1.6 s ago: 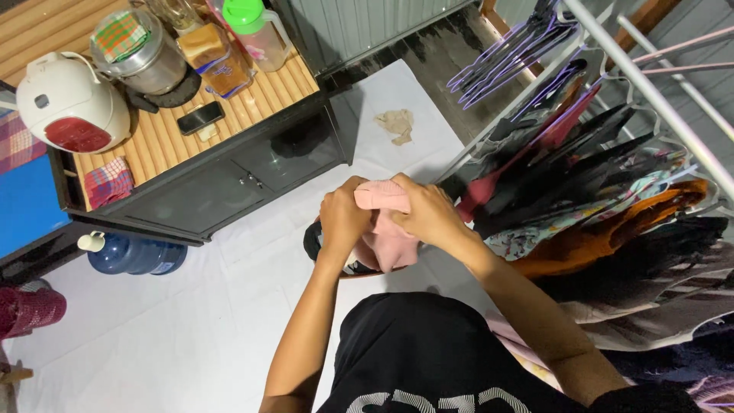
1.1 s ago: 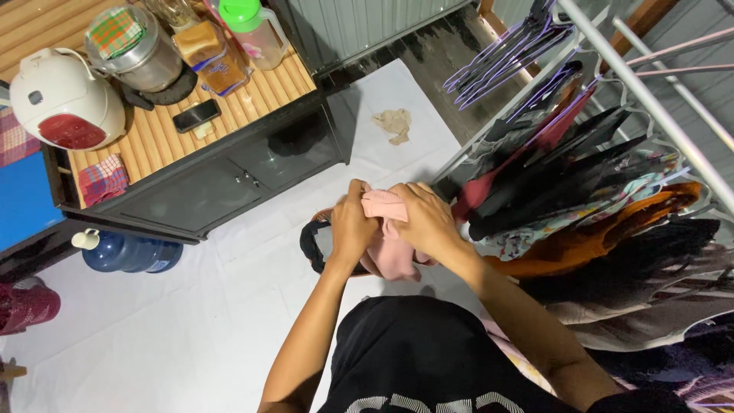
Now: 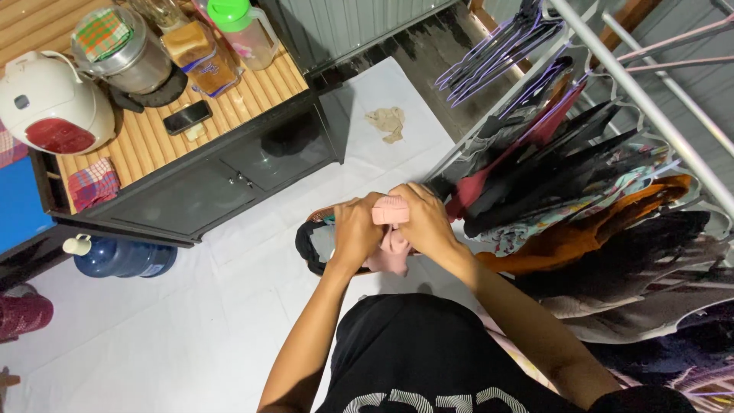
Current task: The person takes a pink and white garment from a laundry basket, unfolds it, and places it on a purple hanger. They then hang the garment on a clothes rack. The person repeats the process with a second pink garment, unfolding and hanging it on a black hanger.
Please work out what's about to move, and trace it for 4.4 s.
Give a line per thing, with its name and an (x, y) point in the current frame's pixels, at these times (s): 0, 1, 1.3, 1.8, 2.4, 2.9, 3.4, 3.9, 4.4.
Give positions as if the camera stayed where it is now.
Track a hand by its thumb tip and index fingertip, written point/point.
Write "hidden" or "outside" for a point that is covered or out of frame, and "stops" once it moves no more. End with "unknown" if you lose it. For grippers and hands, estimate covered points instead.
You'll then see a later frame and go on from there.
pink and white cardigan: (391, 232) (387, 220) (386, 219) (388, 221) (387, 218) (390, 218) (389, 217) (389, 210) (394, 203)
left hand: (377, 219)/(383, 207) (372, 202)/(374, 187) (361, 199)/(365, 192) (369, 203)/(373, 181) (372, 205)/(379, 181) (374, 197)/(375, 184) (363, 198)/(368, 188) (372, 194)/(369, 154) (382, 198)/(378, 184)
right hand: (402, 219)/(390, 195) (406, 201)/(404, 182) (393, 208)/(389, 178) (393, 205)/(391, 178) (403, 200)/(397, 175) (408, 196)/(400, 175) (395, 203)/(397, 188) (391, 193)/(387, 151) (397, 172)/(385, 139)

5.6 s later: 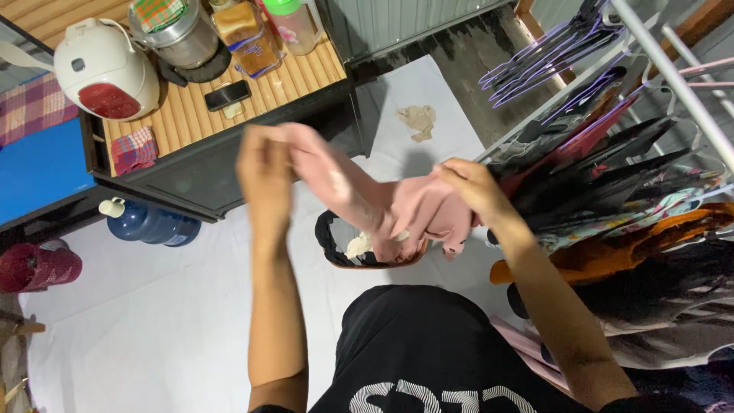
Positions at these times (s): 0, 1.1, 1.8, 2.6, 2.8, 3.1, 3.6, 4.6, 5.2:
pink and white cardigan: (396, 204) (397, 200) (420, 208) (401, 175) (415, 177) (416, 197) (382, 200) (365, 178) (399, 182)
left hand: (280, 140)/(288, 141) (370, 175)/(369, 167) (406, 198)/(400, 187) (286, 144)/(257, 139) (395, 171)/(368, 120) (414, 184)/(402, 189) (380, 155)/(384, 154) (262, 173)/(259, 179) (307, 182)/(308, 184)
right hand: (434, 167)/(428, 170) (403, 175)/(408, 173) (446, 147)/(434, 179) (442, 162)/(434, 136) (427, 173)/(409, 125) (452, 185)/(425, 131) (408, 187)/(402, 173) (454, 117)/(448, 112) (507, 116)/(502, 122)

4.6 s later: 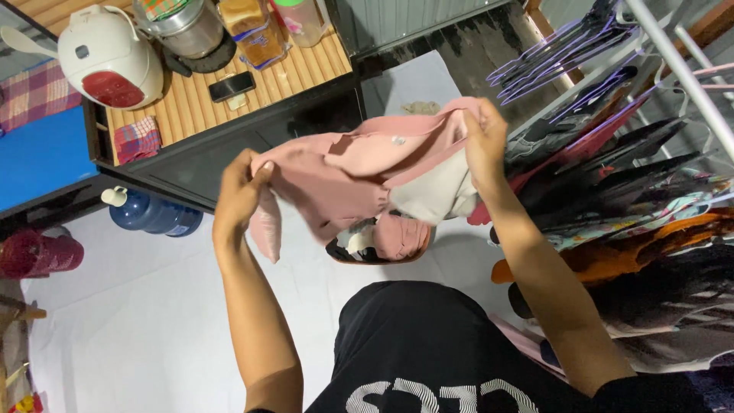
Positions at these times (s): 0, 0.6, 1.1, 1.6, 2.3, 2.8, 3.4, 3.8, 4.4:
pink and white cardigan: (373, 172) (406, 177) (410, 194) (439, 164) (457, 147) (452, 150) (394, 178) (362, 204) (355, 207)
purple hanger: hidden hidden hidden hidden (528, 112) (535, 112) (452, 71) (368, 88) (255, 134)
left hand: (270, 165)/(266, 171) (315, 174)/(315, 177) (354, 150)/(353, 155) (405, 134)/(401, 136) (430, 128)/(425, 133) (406, 139)/(409, 135) (404, 145)/(393, 108) (375, 154)/(363, 134) (230, 160)/(245, 153)
right hand: (464, 113)/(458, 108) (517, 114)/(512, 119) (527, 120)/(519, 122) (544, 91)/(552, 87) (524, 106)/(526, 99) (518, 101)/(517, 100) (414, 152)/(413, 146) (376, 190)/(370, 181) (419, 164)/(409, 147)

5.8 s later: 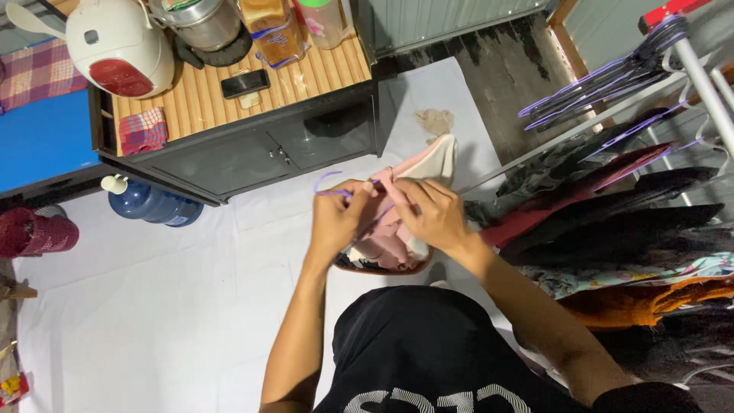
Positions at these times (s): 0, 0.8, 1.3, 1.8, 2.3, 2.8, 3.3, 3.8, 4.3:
pink and white cardigan: (401, 195) (417, 183) (425, 175) (443, 182) (440, 181) (441, 179) (437, 178) (424, 178) (423, 180)
purple hanger: (373, 189) (436, 112) (441, 108) (462, 117) (468, 131) (463, 129) (431, 129) (415, 130) (430, 120)
left hand: (375, 187)/(375, 203) (299, 196)/(299, 190) (379, 185)/(317, 148) (329, 159)/(337, 151) (313, 169)/(305, 151) (324, 147)/(329, 156) (376, 152)/(374, 160) (336, 137)/(338, 142) (321, 131)/(330, 143)
right hand: (394, 193)/(392, 186) (506, 108)/(504, 114) (533, 123)/(530, 121) (562, 128)/(556, 123) (549, 117)/(546, 119) (541, 118)/(539, 123) (503, 127)/(497, 116) (487, 149)/(512, 117) (514, 121)/(507, 117)

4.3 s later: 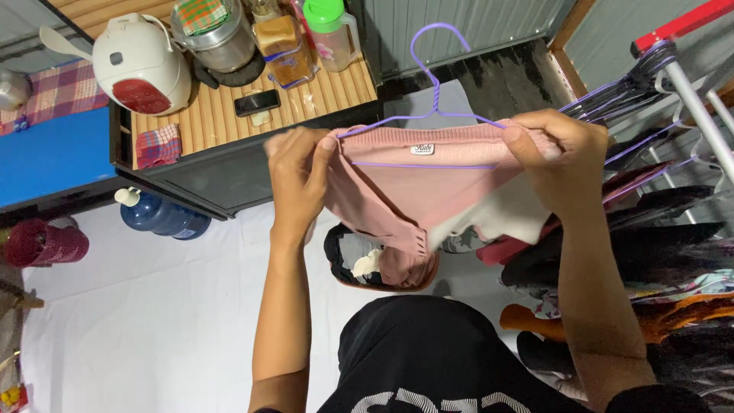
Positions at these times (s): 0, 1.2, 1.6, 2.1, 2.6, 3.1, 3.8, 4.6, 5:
pink and white cardigan: (427, 186) (424, 174) (389, 182) (394, 172) (419, 176) (428, 188) (437, 201) (486, 178) (484, 182)
purple hanger: (434, 128) (448, 113) (405, 118) (407, 101) (450, 107) (432, 133) (483, 153) (540, 128) (562, 127)
left hand: (331, 138)/(338, 150) (310, 142)/(316, 146) (263, 143)/(272, 147) (264, 143)/(271, 146) (297, 150)/(293, 138) (331, 180)/(334, 167) (406, 198)/(413, 201) (482, 170)/(486, 162) (453, 165)/(457, 155)
right hand: (514, 130)/(507, 127) (538, 131)/(520, 106) (519, 142)/(516, 142) (514, 116)/(511, 114) (537, 110)/(531, 114) (527, 125)/(521, 122) (529, 161)/(537, 151) (512, 146)/(518, 137) (550, 130)/(559, 123)

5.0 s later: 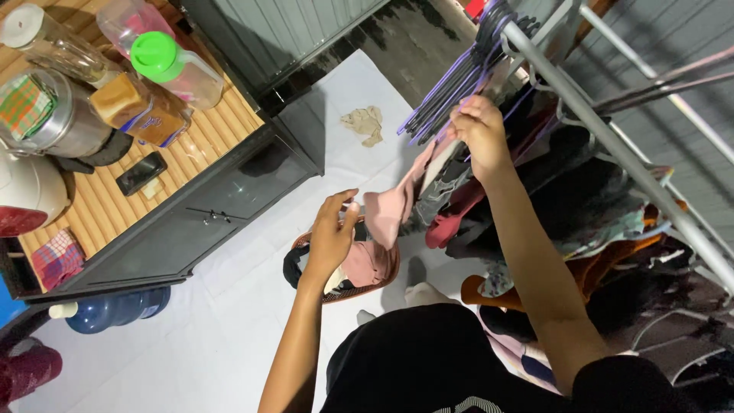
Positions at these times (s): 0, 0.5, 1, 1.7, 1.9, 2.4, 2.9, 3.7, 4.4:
pink and white cardigan: (413, 184) (431, 170) (434, 168) (423, 168) stops
purple hanger: (464, 109) (486, 107) (492, 110) hidden hidden hidden hidden hidden hidden
dusty pink garment: (367, 263) (367, 263) (367, 263) (367, 263) (367, 263) (367, 263) (367, 263) (357, 226) (351, 238)
dark camouflage top: (442, 195) (442, 195) (442, 195) (442, 195) (442, 195) (442, 195) (486, 222) (419, 195) (419, 195)
left hand: (357, 207)/(358, 191) (335, 211)/(338, 201) (338, 220)/(340, 215) (330, 256)/(329, 249) (328, 262)/(329, 259) (336, 261)/(337, 259) (344, 274)/(347, 270) (346, 268)/(347, 267) (353, 264)/(351, 272)
right hand: (452, 116)/(459, 104) (468, 122)/(477, 104) (478, 121)/(487, 104) (368, 238)/(362, 234) (368, 254)/(364, 249) (385, 230)/(395, 231) (425, 192)/(421, 190) (359, 230)/(374, 214) (352, 270)/(352, 269)

